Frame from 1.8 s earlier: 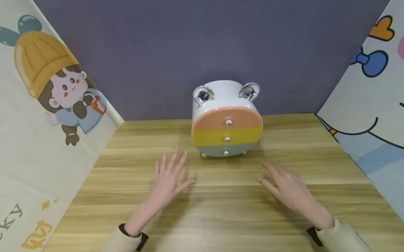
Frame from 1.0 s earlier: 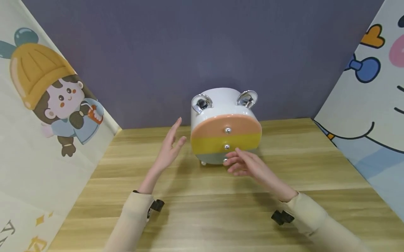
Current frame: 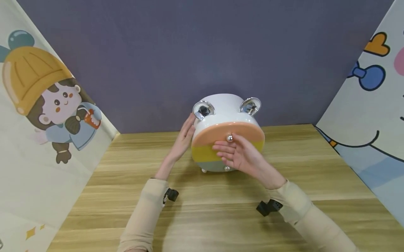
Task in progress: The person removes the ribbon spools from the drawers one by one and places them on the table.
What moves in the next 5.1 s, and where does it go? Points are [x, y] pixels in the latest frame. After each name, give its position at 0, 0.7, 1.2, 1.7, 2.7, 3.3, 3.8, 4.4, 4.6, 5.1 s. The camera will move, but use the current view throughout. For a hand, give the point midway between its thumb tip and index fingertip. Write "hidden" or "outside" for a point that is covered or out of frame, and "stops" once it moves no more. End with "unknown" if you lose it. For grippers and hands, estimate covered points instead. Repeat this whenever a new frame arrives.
peach drawer with silver knob: [229, 134] [229, 135] [230, 137] [231, 142] [235, 155] [236, 159] [237, 163] stops
right hand: [226, 138] [230, 137] [230, 141] [232, 147] [238, 164] [240, 171] [241, 177] [246, 207] [267, 208] [243, 149]

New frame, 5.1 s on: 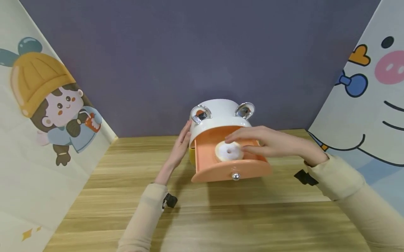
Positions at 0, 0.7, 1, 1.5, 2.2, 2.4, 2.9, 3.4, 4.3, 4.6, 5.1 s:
cream ribbon spool: [229, 151] [227, 151] [228, 151] [235, 142] [280, 135] [286, 140] [281, 156] [277, 167] [274, 171] stops
right hand: [237, 148] [227, 155] [226, 155] [236, 143] [278, 138] [285, 143] [280, 157] [277, 168] [273, 173] [273, 173] [276, 168]

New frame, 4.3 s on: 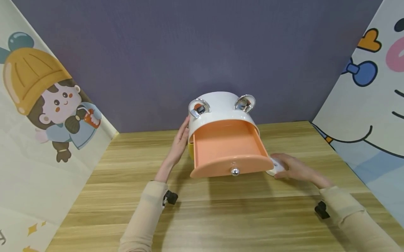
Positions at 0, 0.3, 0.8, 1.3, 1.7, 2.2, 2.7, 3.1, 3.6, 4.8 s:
peach drawer with silver knob: [232, 159] [232, 159] [232, 159] [232, 159] [232, 159] [231, 159] [230, 156] [229, 152] [227, 145] [224, 133]
right hand: [275, 167] [275, 168] [278, 163] [266, 185] [238, 186] [233, 176] [230, 172] [228, 166] [226, 154] [222, 138]

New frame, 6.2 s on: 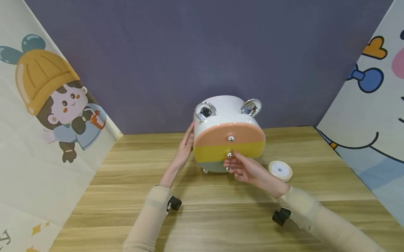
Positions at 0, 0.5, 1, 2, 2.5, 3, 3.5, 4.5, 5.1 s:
yellow drawer with silver knob: [229, 153] [229, 153] [229, 153] [230, 157] [232, 162] [233, 166] [234, 170] [236, 176] [236, 178]
right hand: [231, 156] [229, 156] [229, 156] [232, 163] [233, 170] [235, 176] [235, 182] [237, 191] [238, 197]

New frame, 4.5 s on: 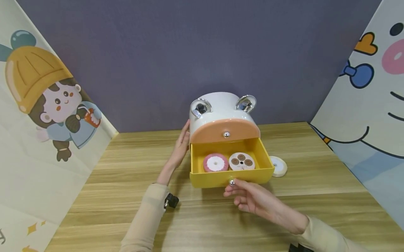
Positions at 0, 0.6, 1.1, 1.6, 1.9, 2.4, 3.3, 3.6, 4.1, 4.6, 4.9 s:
pink ribbon spool: [216, 163] [216, 163] [216, 163] [216, 163] [216, 163] [203, 167] [200, 161] [209, 157] [266, 150] [302, 163] [308, 169]
right hand: [233, 186] [233, 192] [230, 187] [213, 164] [213, 166] [212, 168] [213, 161] [223, 157] [270, 153] [300, 163] [307, 170]

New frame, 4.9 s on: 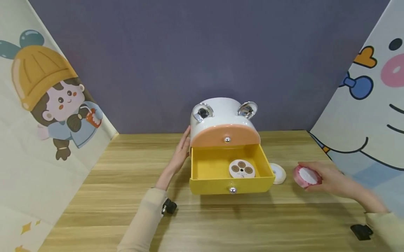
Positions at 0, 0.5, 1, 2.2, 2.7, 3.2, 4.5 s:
right hand: [306, 178] [307, 183] [306, 185] [303, 157] [256, 154] [242, 168] [240, 169]

